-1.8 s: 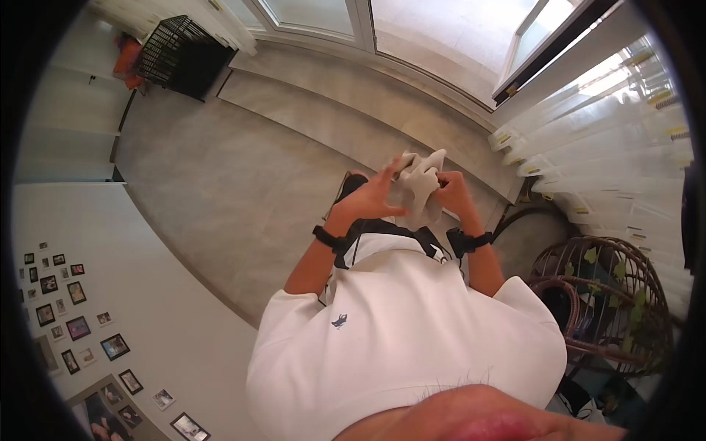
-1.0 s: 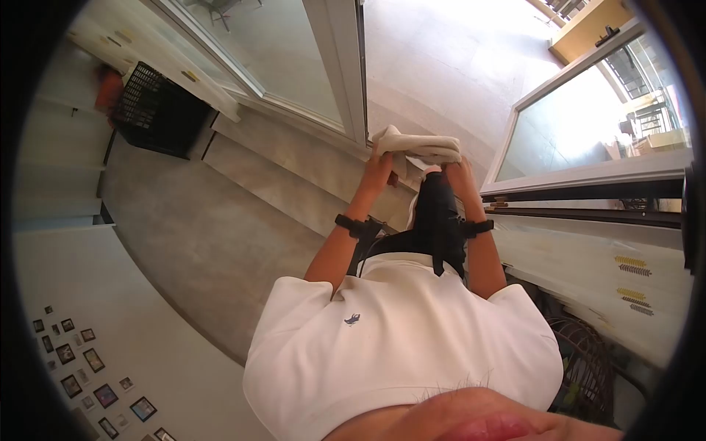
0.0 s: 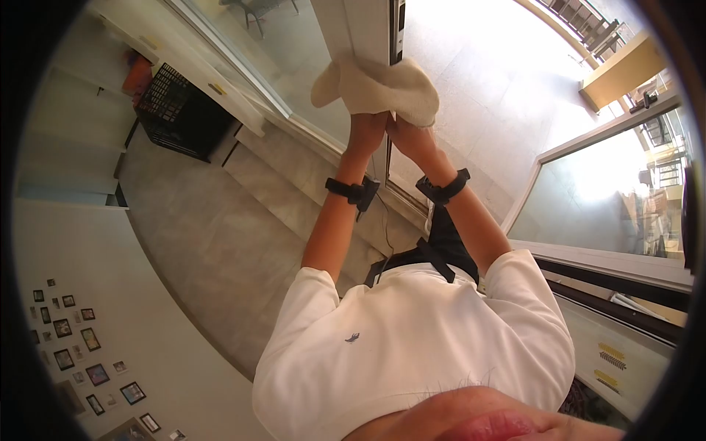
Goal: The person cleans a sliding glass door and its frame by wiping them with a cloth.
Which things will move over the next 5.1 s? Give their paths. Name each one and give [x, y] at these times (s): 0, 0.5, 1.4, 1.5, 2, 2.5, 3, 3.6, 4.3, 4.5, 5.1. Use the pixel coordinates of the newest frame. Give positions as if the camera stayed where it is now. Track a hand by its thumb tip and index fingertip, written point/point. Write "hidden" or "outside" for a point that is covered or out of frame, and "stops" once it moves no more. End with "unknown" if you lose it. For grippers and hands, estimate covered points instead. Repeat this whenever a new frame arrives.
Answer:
beige cleaning cloth: [377, 88] [375, 47] outside [379, 18] [361, 83] [355, 80] [370, 72] [367, 114] [381, 68] [386, 106] [375, 70]
left hand: [386, 101]/[388, 90] [402, 71]/[353, 29] [388, 38]/outside [364, 57]/[331, 25] [325, 83]/[328, 91] [318, 114]/[299, 78] [391, 107]/[375, 88] [308, 108]/[310, 105] [374, 67]/[342, 52] [374, 117]/[359, 98] [347, 84]/[337, 52]
right hand: [384, 111]/[383, 95] [398, 89]/[396, 71] [386, 24]/outside [387, 35]/[388, 12] [390, 106]/[393, 94] [376, 58]/[384, 40] [384, 69]/[382, 57] [402, 108]/[393, 129] [398, 79]/[389, 70] [393, 106]/[385, 97] [398, 73]/[403, 60]

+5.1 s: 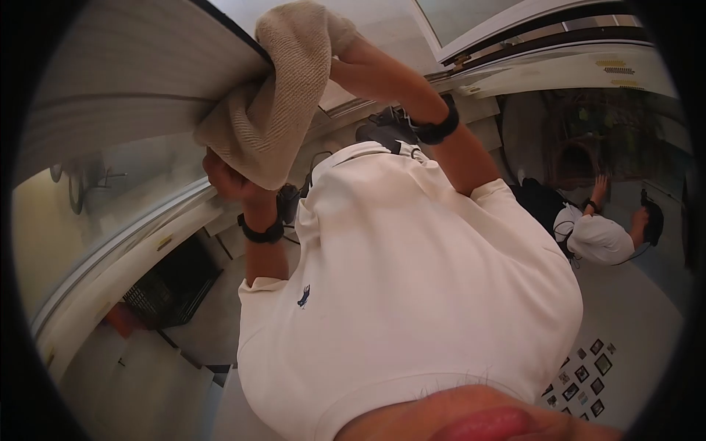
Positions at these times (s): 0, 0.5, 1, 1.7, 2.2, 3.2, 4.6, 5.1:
beige cleaning cloth: [278, 97] [297, 88] [294, 81] [284, 105] [281, 98] [308, 104] [563, 56] [591, 50]
left hand: [278, 136]/[231, 128] [251, 193]/[231, 164] outside [116, 368]/[104, 380] [98, 346]/[85, 355] [83, 310]/[68, 323] unknown
right hand: [297, 76]/[281, 61] [300, 109]/[288, 80] [300, 74]/[291, 61] [294, 86]/[291, 73] [293, 70]/[306, 41] [305, 92]/[317, 69] [578, 62]/[572, 55] unknown

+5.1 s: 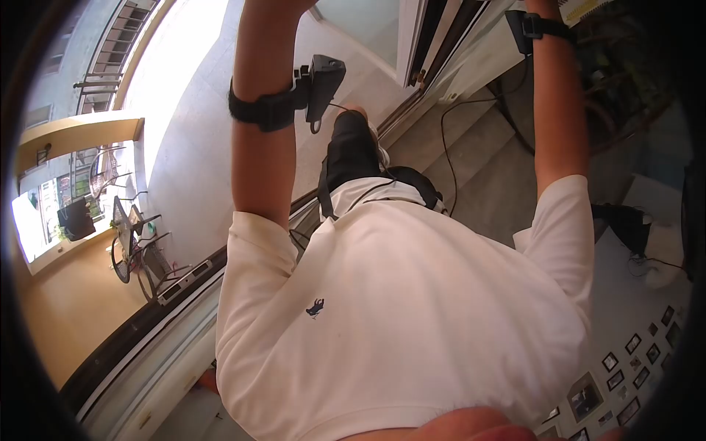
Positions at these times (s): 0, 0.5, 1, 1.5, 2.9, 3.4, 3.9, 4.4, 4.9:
beige cleaning cloth: [456, 16] outside [453, 29] outside outside outside [492, 27] [480, 21] outside

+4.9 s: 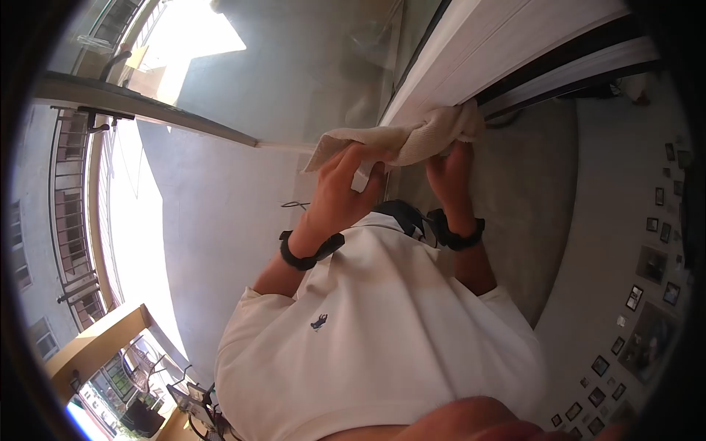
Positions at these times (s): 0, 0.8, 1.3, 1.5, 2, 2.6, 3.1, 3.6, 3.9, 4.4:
beige cleaning cloth: [399, 141] [411, 99] [381, 159] [381, 165] [394, 73] [427, 82] [280, 96] [182, 67] [279, 53] [137, 46]
left hand: [373, 169]/[381, 156] [349, 125]/[351, 127] [290, 122]/[292, 114] [285, 132]/[286, 127] [358, 117]/[357, 76] [415, 129]/[426, 78] [262, 104]/[258, 80] [195, 66]/[158, 54] [361, 92]/[339, 39] [115, 48]/[95, 62]
right hand: [421, 143]/[435, 119] [393, 96]/[433, 79] [386, 155]/[397, 148] [394, 158]/[401, 155] [413, 90]/[419, 85] [368, 250]/[366, 193] [426, 181]/[437, 104] [443, 18]/outside [442, 24]/outside [438, 33]/[436, 0]

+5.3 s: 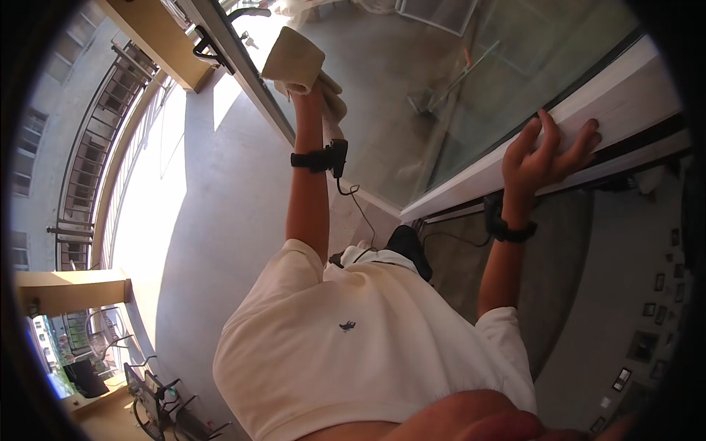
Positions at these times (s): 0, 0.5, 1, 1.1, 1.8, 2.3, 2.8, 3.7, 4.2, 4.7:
beige cleaning cloth: [298, 66] [394, 108] [449, 88] [472, 94] [457, 136] [471, 191] [502, 144] [495, 124] [469, 174] [477, 182]
left hand: [299, 60]/[303, 58] [397, 123]/[390, 95] [425, 57]/[412, 23] [447, 63]/[443, 27] [464, 153]/[463, 112] [464, 191]/[464, 159] [511, 189]/[536, 151] [501, 166]/[522, 139] [442, 184]/[462, 164] [465, 179]/[476, 170]
right hand: [538, 123]/[540, 113] [535, 129]/[536, 118] [528, 133]/[530, 123] [518, 136]/[521, 127] [461, 211]/[469, 185] [470, 349]/[466, 357] [538, 345]/[539, 336] [507, 165]/[529, 155] [480, 194]/[488, 183] [491, 193]/[496, 183]

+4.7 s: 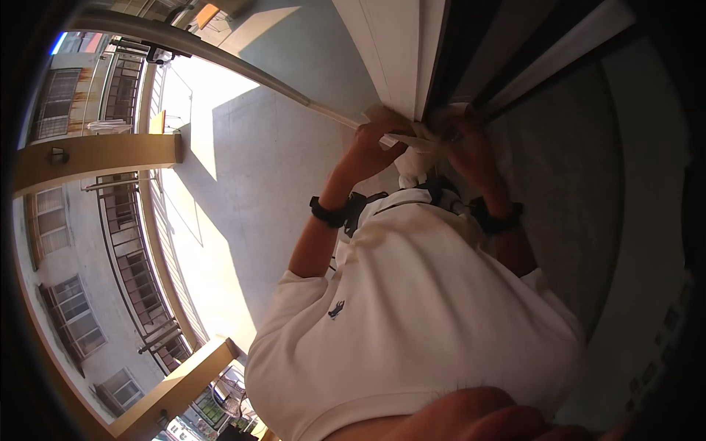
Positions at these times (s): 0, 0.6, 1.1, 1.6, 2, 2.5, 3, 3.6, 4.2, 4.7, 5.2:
beige cleaning cloth: [419, 137] [426, 136] [424, 121] [428, 116] [449, 104] [491, 103] [459, 101] [478, 59] outside [465, 87] [513, 75]
left hand: [402, 142]/[408, 126] [413, 143]/[416, 129] [377, 124]/[370, 103] [343, 74]/[342, 86] [407, 91]/[360, 61] [435, 67]/[358, 40] [429, 70]/[356, 39] [424, 77]/[362, 48] [425, 76]/[363, 48] [425, 80]/[361, 50] [396, 118]/[380, 111]
right hand: [444, 137]/[445, 122] [445, 128]/[442, 110] [450, 134]/[468, 108] [452, 128]/[463, 103] [440, 107]/[453, 79] [468, 116]/[511, 78] [473, 110]/[471, 79] [491, 37]/[488, 7] unknown

